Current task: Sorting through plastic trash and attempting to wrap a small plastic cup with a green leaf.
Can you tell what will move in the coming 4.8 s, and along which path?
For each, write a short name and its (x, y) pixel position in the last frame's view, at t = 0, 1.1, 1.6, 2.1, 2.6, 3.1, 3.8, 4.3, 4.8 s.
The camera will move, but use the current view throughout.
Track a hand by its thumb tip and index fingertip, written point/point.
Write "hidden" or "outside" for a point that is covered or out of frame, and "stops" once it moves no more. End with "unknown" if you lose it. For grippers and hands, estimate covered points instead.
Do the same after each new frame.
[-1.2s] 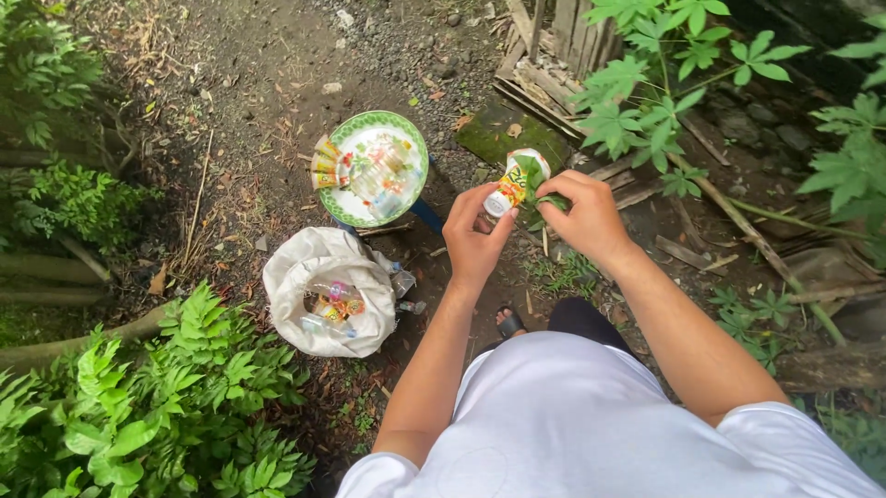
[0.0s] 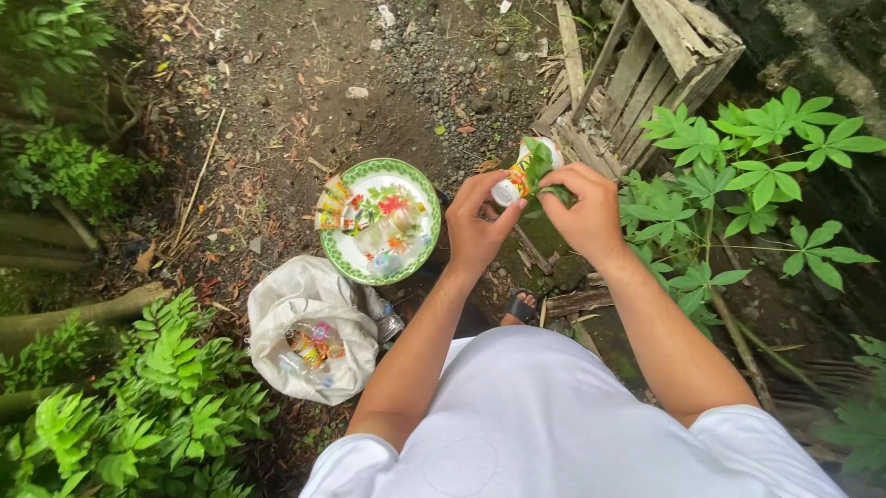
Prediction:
small yellow and white plastic cup: (523, 173) (533, 111) (534, 111) (523, 144) (456, 222) (418, 343) (508, 425) outside outside
folded green leaf: (541, 169) (552, 108) (548, 106) (547, 130) (470, 213) (425, 350) (499, 478) outside outside
left hand: (521, 202)/(507, 172) (528, 140)/(520, 109) (530, 138)/(522, 107) (523, 171)/(510, 142) (463, 245)/(443, 221) (423, 368)/(403, 347) (490, 454)/(480, 428) outside outside
right hand: (545, 198)/(545, 187) (556, 132)/(555, 121) (551, 137)/(551, 124) (551, 155)/(550, 143) (483, 235)/(479, 225) (438, 372)/(434, 363) (518, 497)/(515, 497) outside outside

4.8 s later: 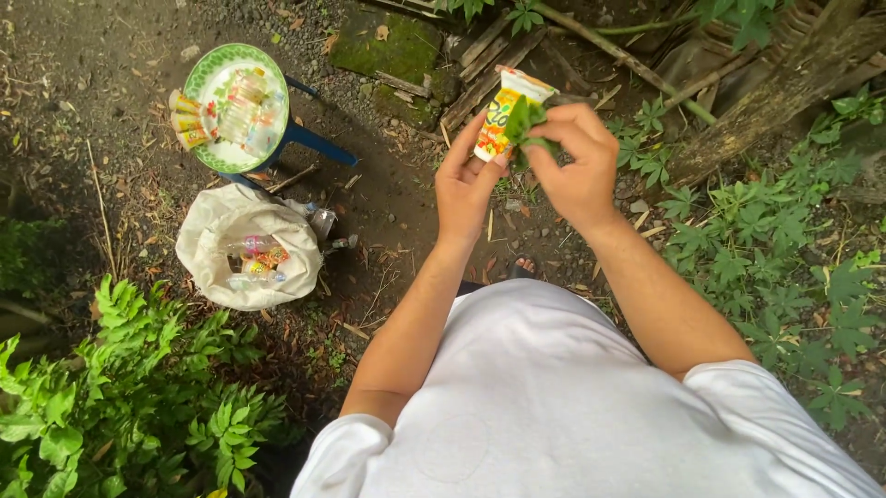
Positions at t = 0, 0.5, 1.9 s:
small yellow and white plastic cup: (507, 115) (467, 120) (470, 103)
folded green leaf: (525, 123) (477, 136) (474, 110)
left hand: (503, 157)/(482, 113) (464, 162)/(444, 121) (469, 146)/(447, 105)
right hand: (534, 144)/(537, 133) (483, 154)/(481, 143) (491, 125)/(485, 116)

